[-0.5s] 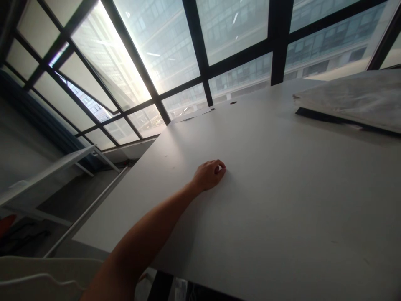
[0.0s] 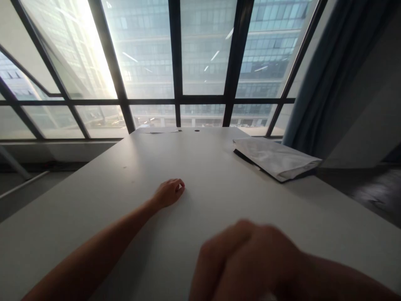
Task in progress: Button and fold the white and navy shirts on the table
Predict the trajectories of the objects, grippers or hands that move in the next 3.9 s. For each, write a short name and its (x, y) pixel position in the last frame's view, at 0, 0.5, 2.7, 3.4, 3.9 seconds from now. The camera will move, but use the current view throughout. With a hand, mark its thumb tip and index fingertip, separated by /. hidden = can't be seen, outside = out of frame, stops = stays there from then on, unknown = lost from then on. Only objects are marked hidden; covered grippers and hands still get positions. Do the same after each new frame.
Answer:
white button-up shirt: hidden hidden hidden (183, 226) (187, 216)
left hand: (182, 188)/(183, 188) (182, 187)/(183, 188) (160, 184)/(166, 180) (150, 179)/(147, 182) (166, 165)/(168, 163)

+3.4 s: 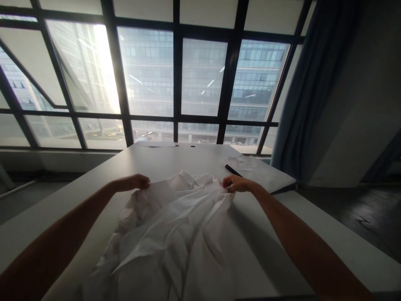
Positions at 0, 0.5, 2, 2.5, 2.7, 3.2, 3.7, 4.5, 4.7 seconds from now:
white button-up shirt: (175, 234) (180, 226) (179, 227) (179, 224) (179, 225) (181, 228) (179, 225) (183, 219) (183, 222)
left hand: (149, 188)/(145, 190) (164, 176)/(165, 174) (182, 181)/(176, 183) (179, 167)/(177, 163) (184, 176)/(183, 173) (185, 185)/(188, 184) (185, 193)/(187, 186) (182, 185)/(184, 187) (187, 183)/(187, 187)
right hand: (230, 191)/(224, 190) (205, 184)/(204, 182) (196, 188)/(200, 187) (200, 164)/(200, 163) (192, 170)/(192, 169) (191, 186)/(189, 184) (188, 181)/(190, 179) (188, 186)/(188, 190) (190, 181)/(189, 186)

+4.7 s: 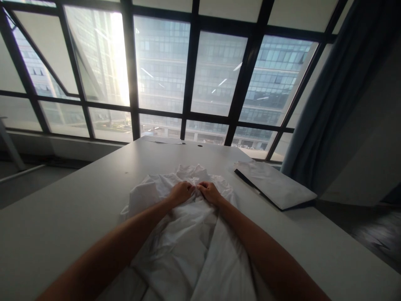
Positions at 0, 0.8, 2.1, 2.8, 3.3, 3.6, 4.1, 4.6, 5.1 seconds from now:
white button-up shirt: (187, 230) (187, 235) (185, 231) (186, 232) (187, 230) (184, 224) (183, 220) (184, 224) (178, 213)
left hand: (194, 187)/(193, 191) (192, 189)/(194, 191) (193, 186)/(194, 189) (188, 191)/(193, 191) (194, 191)/(193, 188) (184, 184)/(182, 184) (172, 183)/(174, 178) (180, 206)/(180, 204) (150, 188)/(154, 184)
right hand: (197, 185)/(196, 189) (197, 188)/(194, 189) (195, 189)/(194, 190) (193, 193)/(194, 195) (204, 181)/(202, 183) (197, 182)/(197, 175) (235, 167)/(233, 165) (188, 204)/(191, 200) (192, 192)/(197, 193)

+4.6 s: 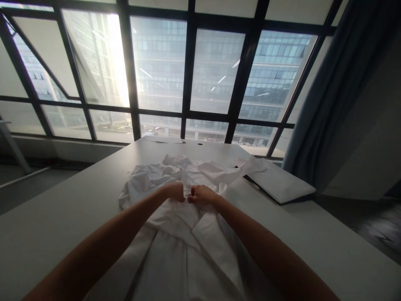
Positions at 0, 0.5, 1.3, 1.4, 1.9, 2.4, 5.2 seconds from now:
white button-up shirt: (185, 219) (178, 210) (183, 216) (183, 216) (184, 217) (185, 216) (177, 182)
left hand: (180, 202)/(180, 201) (151, 186)/(155, 182) (195, 188)/(196, 188) (194, 188)/(195, 189) (193, 192)/(193, 195) (194, 188)/(190, 193) (194, 196)/(193, 191)
right hand: (188, 200)/(191, 196) (192, 189)/(197, 190) (198, 187)/(198, 190) (197, 187)/(199, 190) (197, 190)/(196, 192) (196, 190)/(195, 192) unknown

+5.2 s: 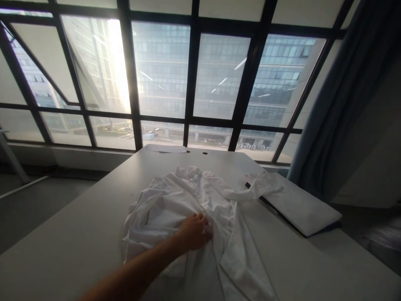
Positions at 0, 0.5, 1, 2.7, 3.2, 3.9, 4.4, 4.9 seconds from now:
white button-up shirt: (191, 222) (172, 212) (140, 203) (116, 291) stops
white button-up shirt: (298, 205) (298, 205) (298, 205) (183, 208) (193, 231) (213, 278) (201, 263) (197, 258)
left hand: (209, 233)/(206, 223) (155, 199)/(152, 190) (172, 193)/(169, 186) unknown

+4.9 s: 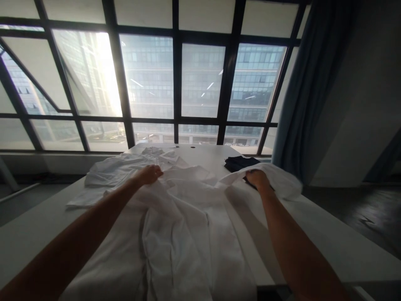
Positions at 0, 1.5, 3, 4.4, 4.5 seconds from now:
white button-up shirt: (185, 226) (189, 229) (188, 226) (192, 222) (193, 222)
left hand: (160, 175)/(157, 175) (187, 188)/(186, 188) (183, 188)/(183, 188) (190, 180)/(187, 180) (196, 188)/(191, 189)
right hand: (243, 173)/(245, 176) (190, 187)/(189, 188) (195, 186)/(190, 182) (193, 189)/(198, 190) (197, 188)/(199, 190)

